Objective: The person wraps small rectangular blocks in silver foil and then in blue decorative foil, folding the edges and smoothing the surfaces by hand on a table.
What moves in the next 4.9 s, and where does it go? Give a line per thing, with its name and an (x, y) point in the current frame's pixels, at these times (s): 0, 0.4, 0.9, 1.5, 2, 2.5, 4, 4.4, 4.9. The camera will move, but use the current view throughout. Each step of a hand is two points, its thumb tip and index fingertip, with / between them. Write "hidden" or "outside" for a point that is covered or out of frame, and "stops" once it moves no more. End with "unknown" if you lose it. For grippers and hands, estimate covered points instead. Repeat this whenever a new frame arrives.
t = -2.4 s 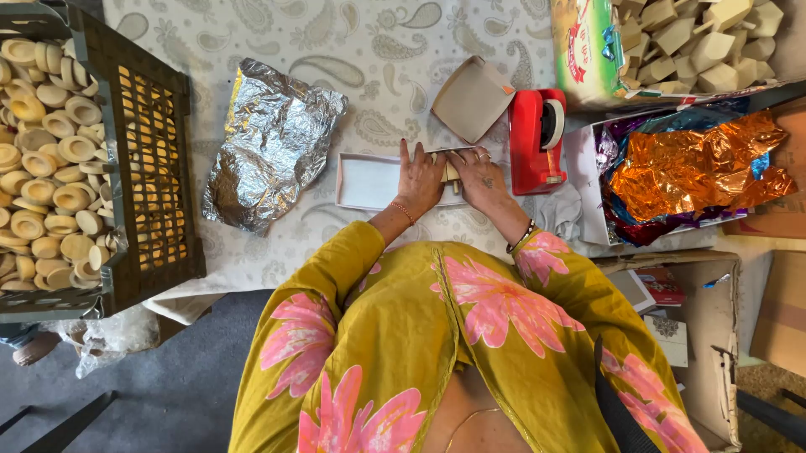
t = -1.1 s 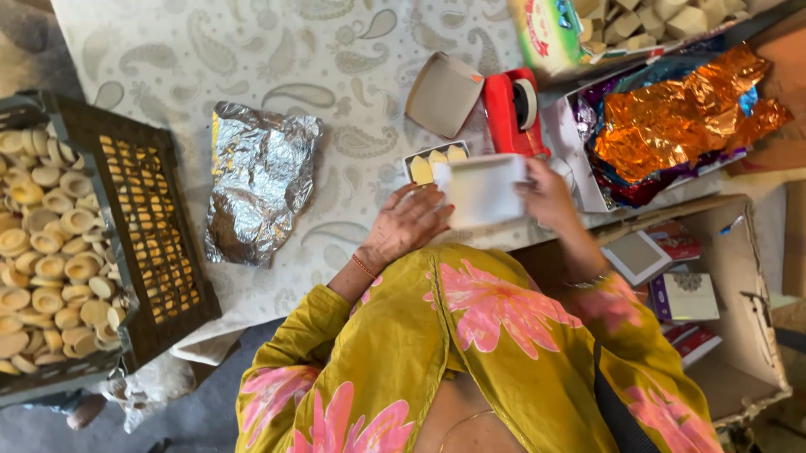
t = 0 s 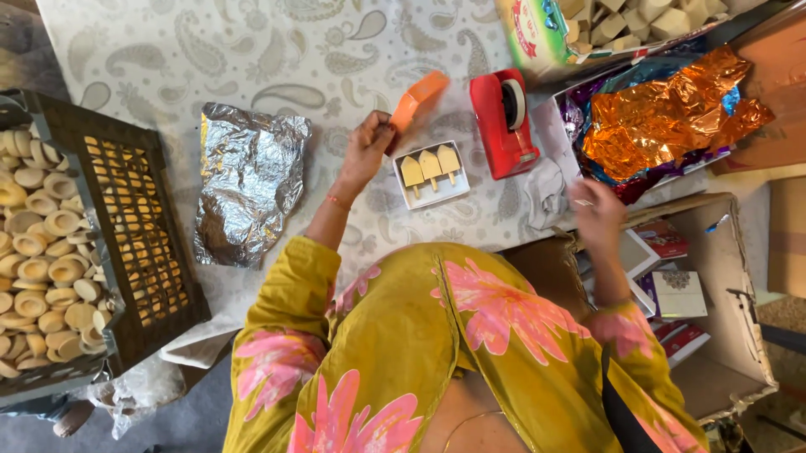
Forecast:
orange printed box lid: (416, 106) (420, 174) (422, 181) (425, 177) (425, 178) (404, 179) (391, 181) stops
left hand: (392, 128)/(395, 129) (381, 185)/(384, 174) (396, 194)/(382, 174) (401, 193)/(387, 173) (400, 194)/(379, 165) (377, 180)/(363, 162) (329, 204)/(332, 198) (328, 205)/(330, 202) (313, 218)/(305, 208)
right hand: (576, 194)/(579, 181) (459, 182)/(458, 161) (455, 187)/(456, 169) (455, 174)/(455, 157) (455, 175)/(454, 163) (434, 174)/(433, 171) (448, 174)/(445, 164) (447, 179)/(444, 168) (458, 164)/(456, 156)

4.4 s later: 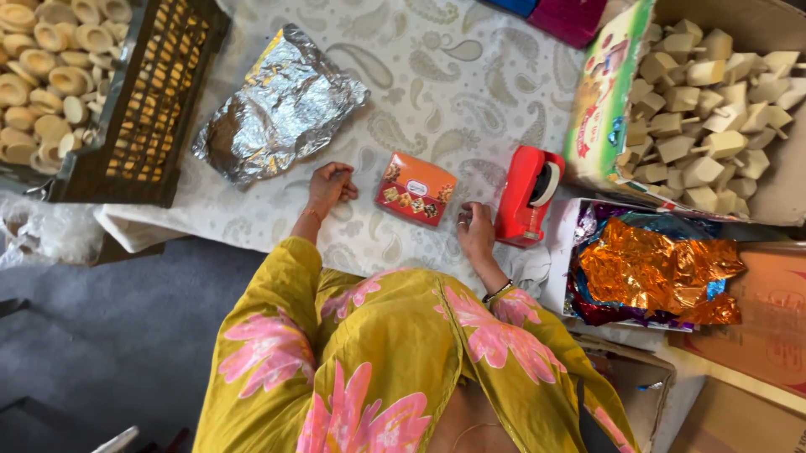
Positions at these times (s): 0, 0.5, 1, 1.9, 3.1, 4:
silver and blue foil sheet: (280, 108) (280, 108) (305, 108) (346, 133) (325, 112) (330, 109)
left hand: (348, 171)/(352, 170) (334, 172)/(332, 160) (323, 152)/(318, 147) (317, 149)/(318, 149) (303, 153)/(282, 117) (344, 182)/(345, 137)
right hand: (462, 217)/(465, 207) (477, 211)/(480, 204) (394, 187)/(395, 177) (381, 149)/(380, 146) (362, 160)/(382, 146) (347, 185)/(337, 156)

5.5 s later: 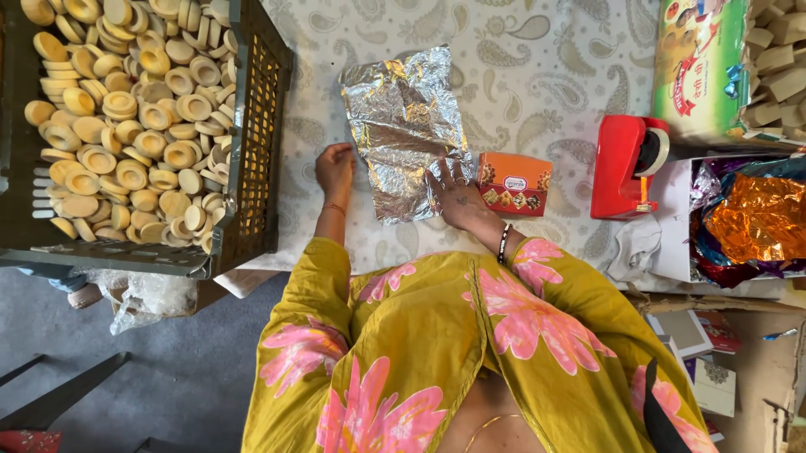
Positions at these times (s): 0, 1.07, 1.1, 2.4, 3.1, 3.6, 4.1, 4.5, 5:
silver and blue foil sheet: (405, 133) (410, 131) (410, 131) (410, 131) (410, 131) (414, 126) (404, 141) (384, 147) (396, 161)
left hand: (354, 151)/(352, 146) (493, 396)/(513, 398) (488, 390)/(507, 392) (516, 430)/(523, 411) (489, 175)/(491, 159) (421, 180)/(422, 144) (426, 173)/(411, 145) (461, 187)/(463, 166) (480, 196)/(477, 177)
right hand: (441, 204)/(427, 170) (442, 207)/(432, 173) (450, 202)/(435, 175) (446, 198)/(433, 166) (438, 196)/(430, 179) (444, 202)/(434, 166) (511, 171)/(524, 143) (547, 186)/(548, 182) (543, 185)/(538, 185)

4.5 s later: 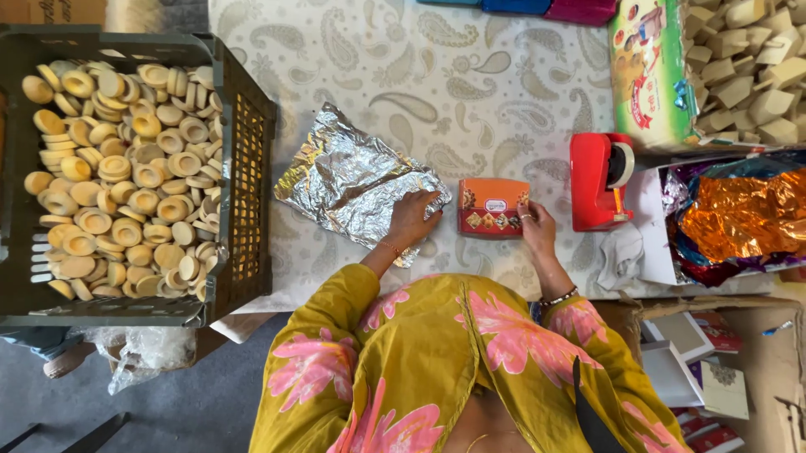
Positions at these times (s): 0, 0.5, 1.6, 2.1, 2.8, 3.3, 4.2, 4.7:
silver and blue foil sheet: (360, 185) (374, 197) (390, 191) (432, 195) stops
orange printed box lid: (494, 208) (492, 207) (522, 205) (556, 189) (458, 163) hidden hidden hidden
small white box base with wooden pieces: hidden hidden hidden hidden (463, 148) (435, 188) stops
left hand: (439, 214)/(438, 194) (459, 221)/(455, 203) (393, 228)/(408, 203) (444, 223)/(442, 195) (438, 181)/(448, 179) (423, 186)/(427, 182) (431, 204)/(424, 197) (430, 208)/(417, 204)
right hand: (521, 205)/(522, 201) (518, 204)/(514, 204) (552, 207)/(544, 204) (588, 202)/(579, 192) (471, 186)/(497, 166) (438, 232)/(443, 213) (461, 193)/(453, 189) (452, 195)/(454, 198)

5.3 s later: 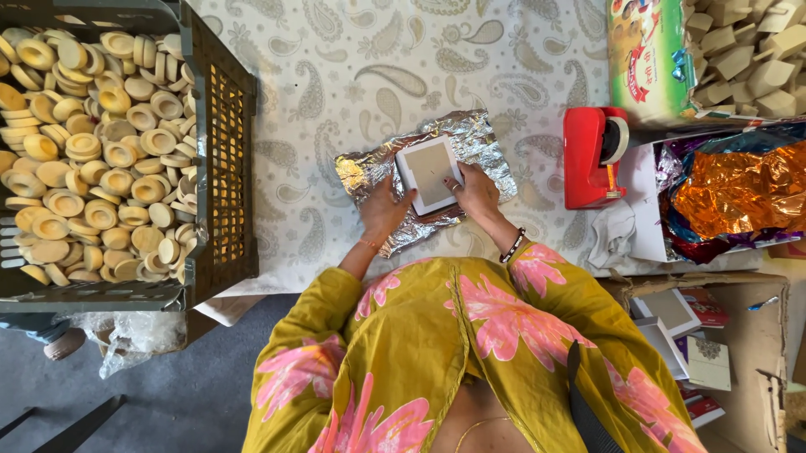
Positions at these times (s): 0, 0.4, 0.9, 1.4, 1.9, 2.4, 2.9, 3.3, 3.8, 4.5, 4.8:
silver and blue foil sheet: (426, 181) (425, 182) (449, 172) (449, 170) (444, 174) (447, 173) (444, 166) (445, 163) (449, 165) (450, 177) (447, 186)
small white box base with wooden pieces: (431, 174) (432, 174) (444, 165) (446, 160) (442, 158) (450, 169) (447, 163) (445, 164) (453, 167) (453, 170) hidden
left hand: (414, 194)/(390, 177) (379, 208)/(335, 187) (434, 178)/(409, 134) (433, 176)/(417, 144) (429, 184)/(446, 180) (425, 184)/(452, 156) (439, 194)/(436, 154) (447, 193)/(430, 158) (434, 162)/(427, 151) (450, 142)/(449, 138) (447, 169)/(447, 170)
right hand: (446, 182)/(452, 165) (447, 182)/(453, 165) (447, 181)/(453, 166) (448, 180)/(454, 166) (449, 183)/(450, 169) (451, 179)/(454, 162) (464, 172)/(459, 158) (467, 170)/(464, 157) (452, 202)/(451, 187) stops

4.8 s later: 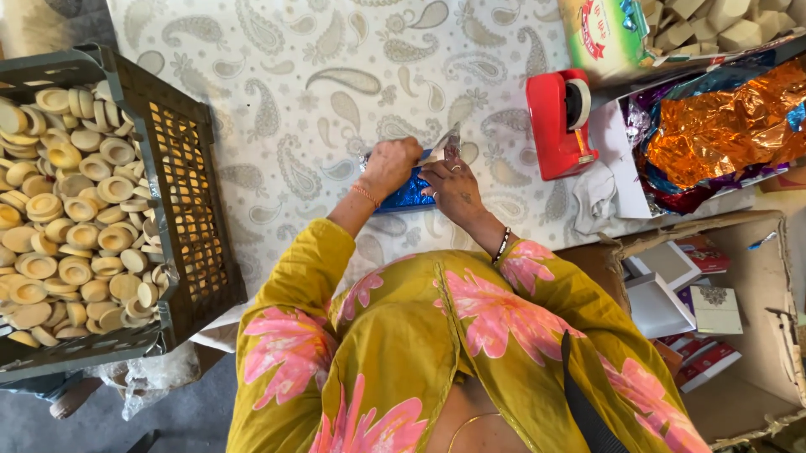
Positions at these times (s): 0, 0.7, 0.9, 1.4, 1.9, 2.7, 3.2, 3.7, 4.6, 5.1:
silver and blue foil sheet: (411, 179) (407, 179) (411, 179) (413, 178) (411, 178) (410, 179) (410, 178) (414, 149) stops
left hand: (413, 159)/(413, 161) (415, 199)/(417, 179) (415, 200)/(420, 182) (416, 199)/(421, 180) (416, 199)/(419, 182) (359, 175)/(362, 178) (404, 207)/(410, 171) (406, 185)/(408, 162) (409, 185)/(408, 153) (410, 182)/(409, 155)
right hand: (422, 192)/(421, 175) (437, 175)/(442, 160) (460, 157)/(435, 129) (467, 170)/(461, 168) (422, 212)/(424, 169) (424, 211)/(420, 173) (425, 210)/(420, 173) (435, 180)/(430, 152) (438, 180)/(431, 153) (463, 168)/(465, 141)

